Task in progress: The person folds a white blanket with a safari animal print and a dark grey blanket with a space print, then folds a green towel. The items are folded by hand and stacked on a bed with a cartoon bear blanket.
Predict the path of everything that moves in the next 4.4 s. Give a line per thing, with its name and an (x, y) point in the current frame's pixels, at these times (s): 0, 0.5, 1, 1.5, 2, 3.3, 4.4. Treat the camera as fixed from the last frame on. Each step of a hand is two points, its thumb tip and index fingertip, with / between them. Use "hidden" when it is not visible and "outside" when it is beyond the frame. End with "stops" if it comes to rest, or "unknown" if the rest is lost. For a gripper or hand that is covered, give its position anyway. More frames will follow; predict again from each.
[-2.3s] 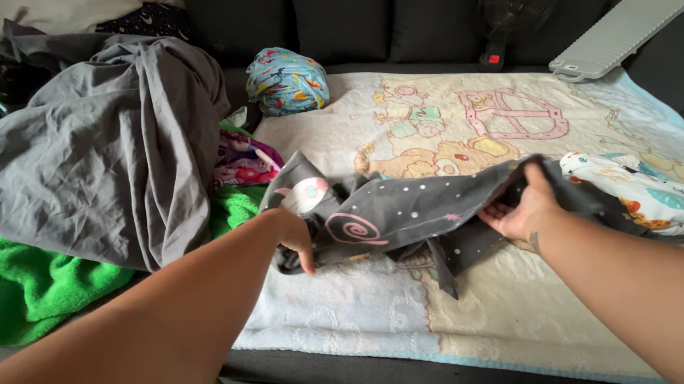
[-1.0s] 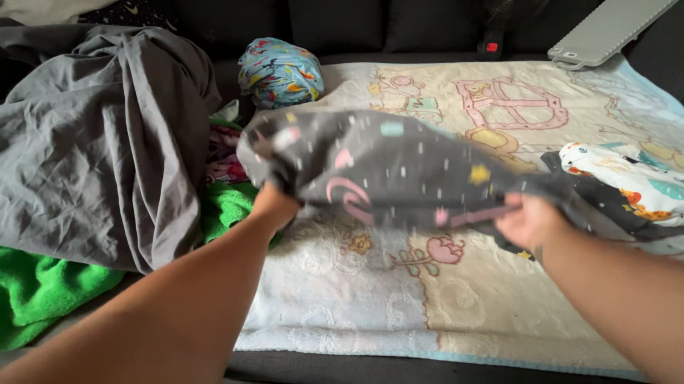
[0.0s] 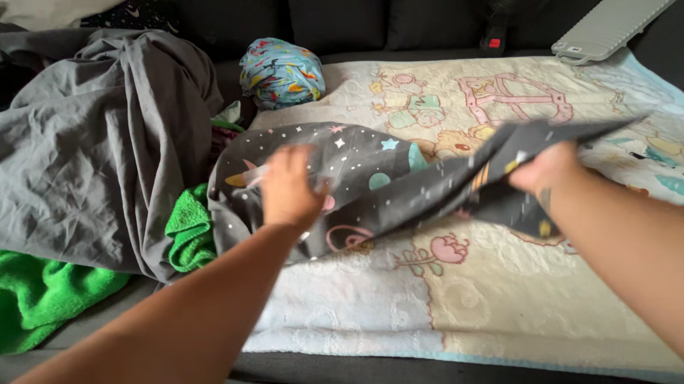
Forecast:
dark grey space-print blanket: (385, 187) (427, 148) (397, 193) (381, 195) (385, 198) (405, 216) (411, 203)
left hand: (330, 181)/(308, 146) (330, 236)/(327, 192) (321, 235)/(317, 210) (402, 263)/(406, 258) (384, 243)/(397, 233) (395, 182)/(401, 174) (403, 172)/(420, 150)
right hand: (545, 115)/(520, 118) (597, 181)/(575, 169) (596, 198)/(588, 194) (424, 206)/(416, 185) (446, 211)/(440, 202) (402, 329)/(391, 292) (399, 239)/(396, 238)

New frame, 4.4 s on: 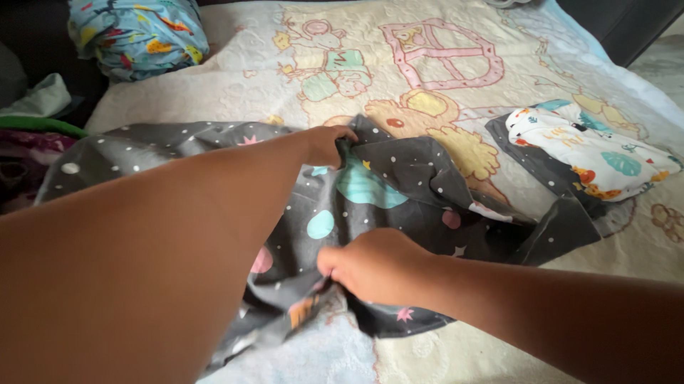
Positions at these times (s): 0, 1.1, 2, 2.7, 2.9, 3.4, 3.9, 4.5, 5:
dark grey space-print blanket: (347, 213) (314, 115) (266, 84) (281, 29) (295, 60) (303, 55) (316, 101) (317, 164) (327, 60)
left hand: (336, 169)/(353, 140) outside outside outside outside outside outside (152, 132)/(165, 118) outside
right hand: (335, 277)/(331, 274) (467, 43)/(442, 38) outside outside outside outside outside (457, 101)/(455, 105) outside

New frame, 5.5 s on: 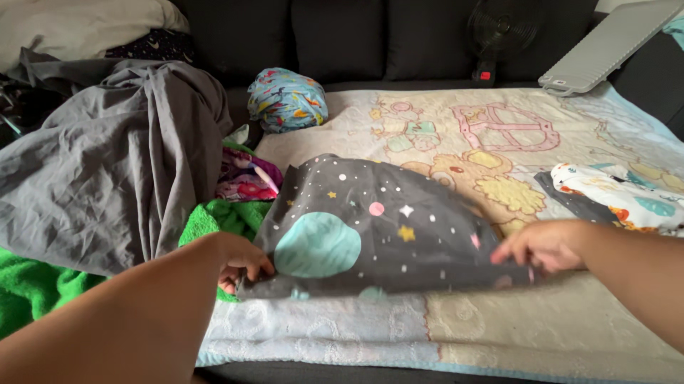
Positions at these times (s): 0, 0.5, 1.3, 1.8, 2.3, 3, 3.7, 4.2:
dark grey space-print blanket: (379, 229) (386, 239) (369, 247) (365, 236) (376, 240) (382, 236) (392, 236) (394, 242)
left hand: (252, 283)/(273, 277) (296, 242)/(296, 230) (352, 255)/(357, 221) (376, 215)/(387, 192) (397, 219)/(408, 187) (412, 211)/(430, 194) (422, 224)/(435, 186) (400, 218)/(402, 207)
right hand: (518, 263)/(494, 261) (484, 188)/(469, 221) (381, 248)/(362, 248) (373, 189)/(368, 183) (432, 159)/(445, 175) (463, 164)/(465, 177) (475, 231)/(473, 240) (425, 222)/(434, 227)

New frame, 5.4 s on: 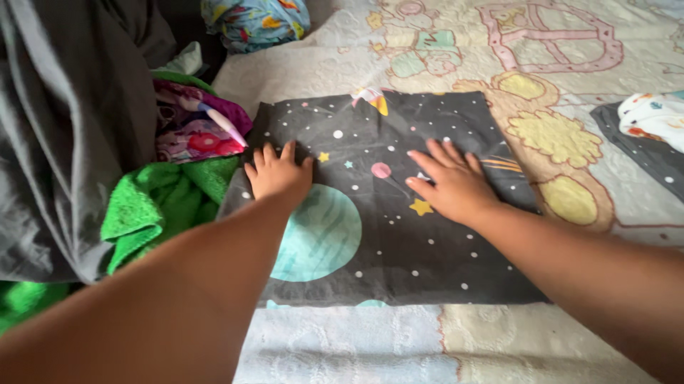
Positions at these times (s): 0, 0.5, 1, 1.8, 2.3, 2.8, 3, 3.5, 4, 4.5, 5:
dark grey space-print blanket: (385, 203) (393, 199) (385, 202) (407, 130) (415, 204) (402, 199) (405, 201) (420, 200) (410, 188) (407, 127) (405, 134)
left hand: (308, 161)/(288, 141) (268, 176)/(245, 165) (251, 149)/(255, 157) (260, 114)/(255, 77) (276, 202)/(265, 156) (263, 197)/(276, 168) (280, 184)/(279, 166) (386, 165)/(388, 142) (399, 140)/(378, 143) (356, 35)/(363, 49) (350, 64)/(345, 20)
right hand: (411, 183)/(415, 152) (477, 168)/(484, 181) (495, 150)/(485, 158) (534, 100)/(547, 77) (510, 169)/(534, 145) (384, 228)/(387, 185) (401, 218)/(412, 184) (401, 264)/(390, 229) (426, 218)/(419, 192) (490, 43)/(490, 26) (469, 48)/(442, 58)

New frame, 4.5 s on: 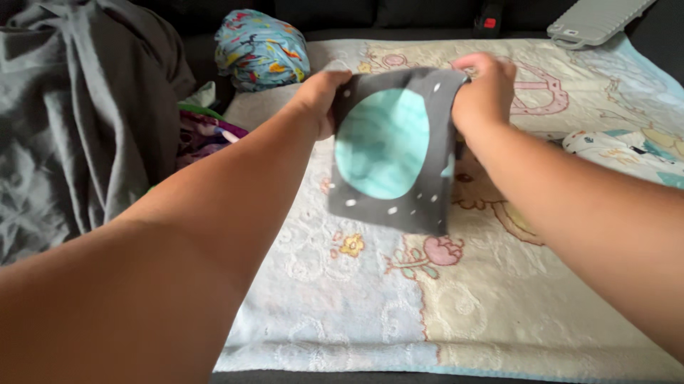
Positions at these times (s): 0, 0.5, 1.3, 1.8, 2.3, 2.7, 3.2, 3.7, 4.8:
dark grey space-print blanket: (393, 147) (390, 154) (389, 161) (381, 94) (371, 180) (373, 199) (375, 192) (376, 203) (623, 100)
left hand: (348, 72)/(354, 84) (344, 95)/(339, 60) (350, 112)/(340, 92) (327, 51)/(340, 33) (327, 235)/(329, 227) (322, 223)/(322, 231) (319, 186)/(330, 156) (333, 197)/(334, 211) (559, 103)/(559, 90)
right hand: (457, 78)/(456, 66) (440, 82)/(419, 90) (415, 129)/(416, 113) (439, 68)/(441, 55) (430, 225)/(423, 223) (427, 230)/(439, 237) (418, 183)/(405, 156) (403, 198)/(400, 207) (675, 134)/(664, 138)

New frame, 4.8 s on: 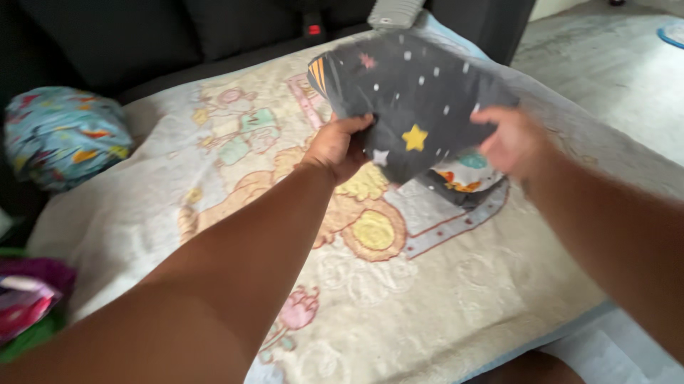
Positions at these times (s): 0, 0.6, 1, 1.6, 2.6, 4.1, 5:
dark grey space-print blanket: (411, 105) (457, 127) (465, 129) (389, 168) stops
green towel: (27, 336) (27, 336) (27, 336) (27, 336) (27, 336) (27, 336) (141, 285)
magenta patterned cloth: (32, 297) (32, 297) (32, 297) (32, 297) (32, 297) (32, 297) outside
left hand: (368, 117)/(367, 101) (402, 136)/(380, 114) (414, 152)/(409, 139) (279, 199)/(278, 180) (45, 140)/(51, 141) outside (224, 217)/(224, 215)
right hand: (474, 113)/(470, 117) (512, 121)/(543, 109) (428, 166)/(431, 134) (344, 178)/(343, 138) (146, 164)/(151, 217) (200, 233)/(217, 251) (222, 217)/(236, 211)

